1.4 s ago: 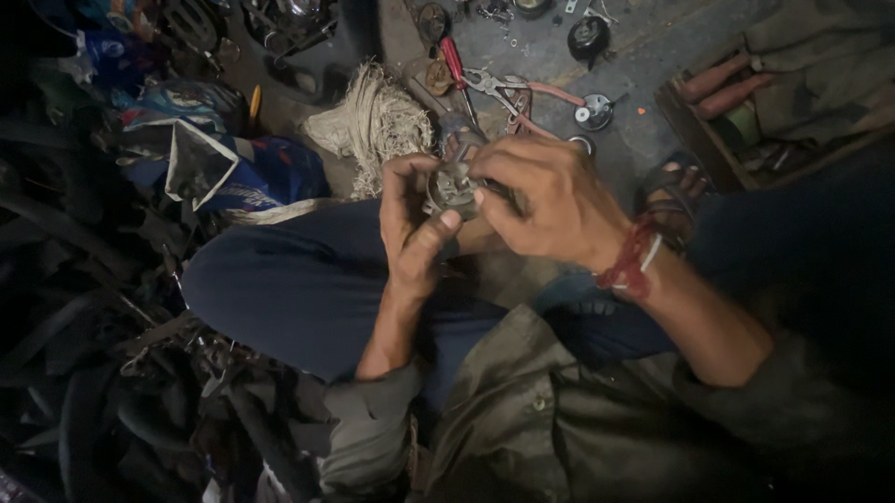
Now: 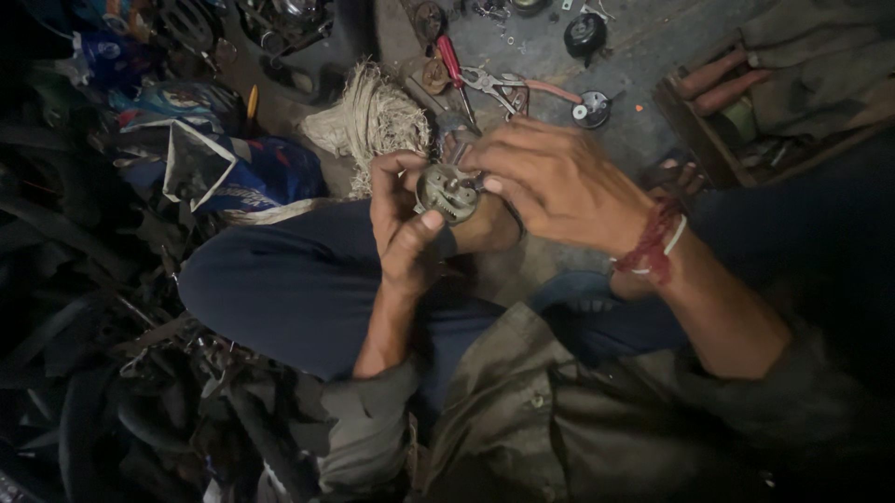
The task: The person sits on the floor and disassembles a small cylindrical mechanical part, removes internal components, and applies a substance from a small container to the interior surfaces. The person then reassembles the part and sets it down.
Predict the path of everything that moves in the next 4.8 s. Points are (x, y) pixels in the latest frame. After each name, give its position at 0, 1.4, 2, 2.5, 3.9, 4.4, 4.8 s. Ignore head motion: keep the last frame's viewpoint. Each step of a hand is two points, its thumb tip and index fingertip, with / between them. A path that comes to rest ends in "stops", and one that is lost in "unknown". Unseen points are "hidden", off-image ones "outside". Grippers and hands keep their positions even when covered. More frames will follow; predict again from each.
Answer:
round metal housing with bracket: (447, 194) (449, 234) (447, 230) (463, 226) (450, 176) (465, 176) (468, 186)
left hand: (434, 222)/(419, 162) (418, 259)/(421, 171) (414, 253)/(422, 163) (442, 251)/(432, 155) (478, 214)/(424, 143) (489, 209)/(442, 152) (454, 177)/(461, 166)
right hand: (488, 186)/(474, 166) (481, 230)/(461, 209) (480, 229)/(465, 206) (480, 238)/(463, 207) (479, 177)/(463, 146) (473, 195)/(464, 160) (469, 210)/(473, 163)

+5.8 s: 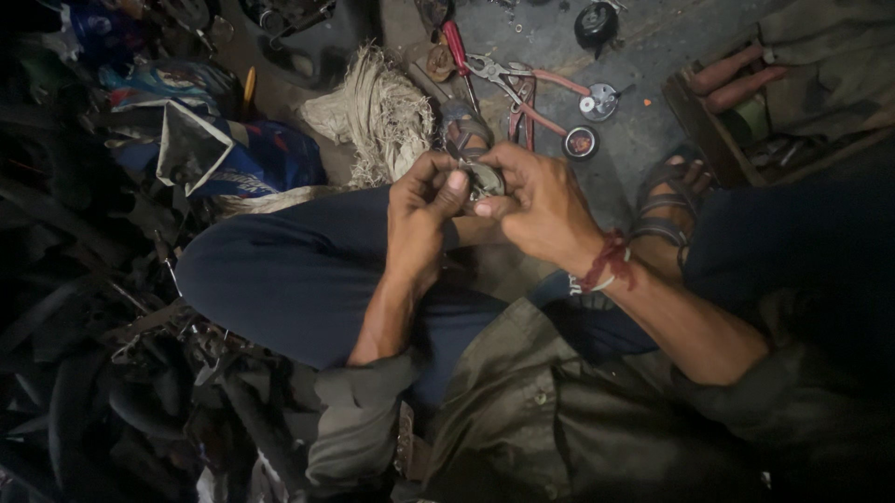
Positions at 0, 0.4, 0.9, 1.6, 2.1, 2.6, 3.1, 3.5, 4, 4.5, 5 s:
round metal housing with bracket: (480, 183) (478, 186) (474, 157) (483, 168) (438, 159) (445, 167) (474, 193) (470, 177) (463, 175) (357, 171) (382, 212)
left hand: (463, 176)/(462, 171) (460, 176)/(461, 172) (494, 201)/(459, 128) (486, 199)/(470, 136) (390, 150)/(443, 125) (399, 153)/(444, 131) (434, 169)/(475, 160) (428, 157)/(470, 147) (423, 156)/(457, 142) (296, 179)/(349, 119) (376, 283)/(356, 143)
right hand: (481, 208)/(473, 171) (484, 204)/(469, 168) (501, 148)/(473, 152) (511, 150)/(496, 104) (489, 168)/(485, 154) (483, 177)/(481, 156) (494, 157)/(486, 143) (503, 160)/(484, 151) (534, 180)/(490, 162) (614, 90)/(610, 73) (690, 71)/(692, 50)

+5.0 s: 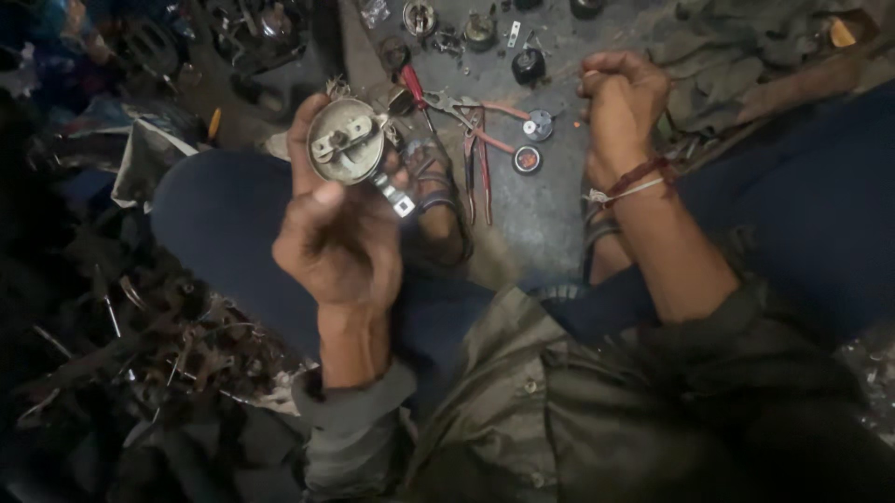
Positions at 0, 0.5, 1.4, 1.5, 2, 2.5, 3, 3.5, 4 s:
round metal housing with bracket: (345, 141) (312, 183) (355, 130) (335, 123) (368, 109) hidden hidden hidden hidden
dark disc with white gear: (538, 126) (538, 126) (538, 126) (538, 126) (538, 108) (551, 87) (567, 84) (554, 91) (551, 93)
left hand: (341, 190)/(324, 93) (318, 178)/(300, 140) (357, 133)/(340, 90) (356, 121)/(334, 93) (355, 90)/(361, 83) (491, 117)/(495, 117) (566, 134)/(545, 81) stops
right hand: (591, 83)/(589, 66) (507, 179)/(500, 169) (492, 179)/(492, 176) (501, 164)/(506, 165) (559, 120)/(562, 118) (571, 108)/(572, 103) (595, 101)/(593, 98) (583, 102)/(584, 101) (583, 104)/(583, 99)

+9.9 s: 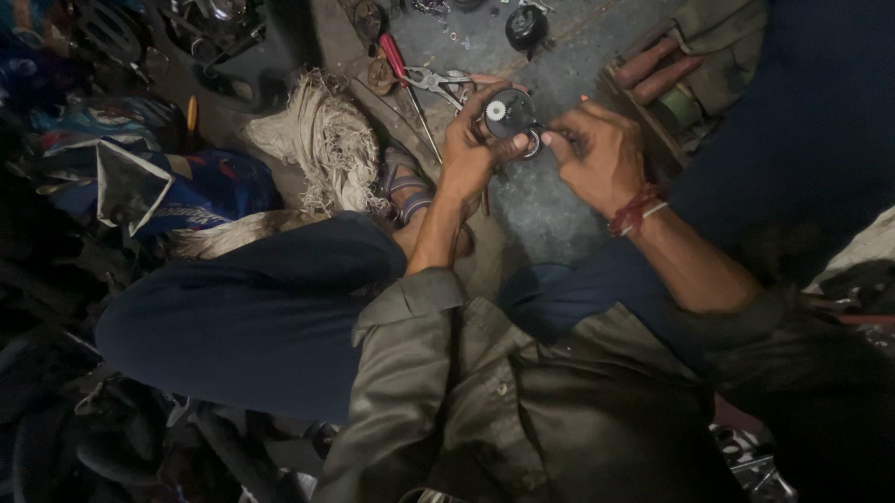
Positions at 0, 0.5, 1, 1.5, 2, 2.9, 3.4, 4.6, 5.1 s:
dark disc with white gear: (509, 115) (510, 117) (514, 118) (513, 116) (513, 114) (530, 114) (515, 124) (516, 124) (520, 117)
left hand: (525, 140)/(509, 85) (526, 145)/(513, 90) (531, 148)/(517, 89) (532, 148)/(519, 88) (531, 143)/(517, 86) (515, 115)/(519, 91) (497, 117)/(506, 98) (512, 134)/(497, 98) (493, 114)/(502, 97)
right hand: (549, 136)/(554, 130) (549, 137)/(558, 132) (549, 136)/(557, 130) (549, 137)/(556, 130) (550, 135)/(558, 132) (545, 135)/(546, 111) (546, 140)/(551, 131) stops

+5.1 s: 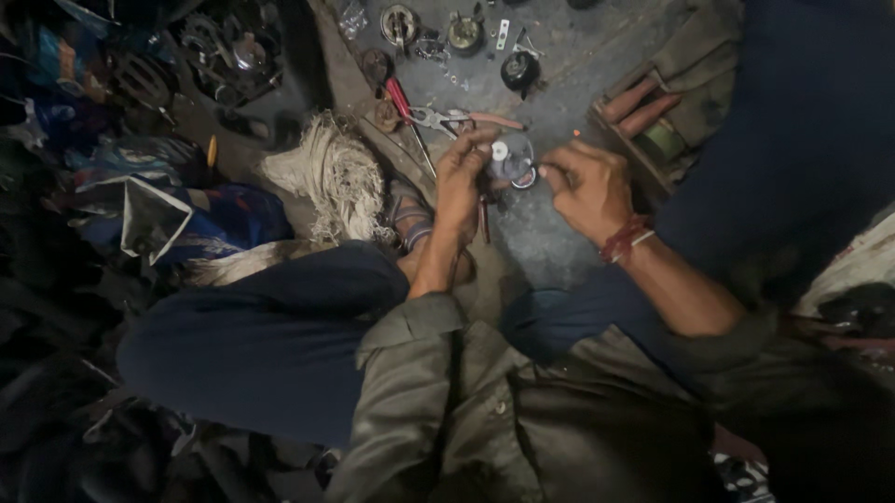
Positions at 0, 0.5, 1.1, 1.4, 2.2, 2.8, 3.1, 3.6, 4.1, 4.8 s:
left hand: (487, 151)/(494, 135) (493, 151)/(495, 141) (508, 170)/(511, 135) (518, 173)/(507, 134) (517, 182)/(507, 125) (516, 182)/(509, 128) (514, 182)/(505, 124) (511, 190)/(507, 129) (517, 186)/(506, 128) (514, 181)/(497, 129)

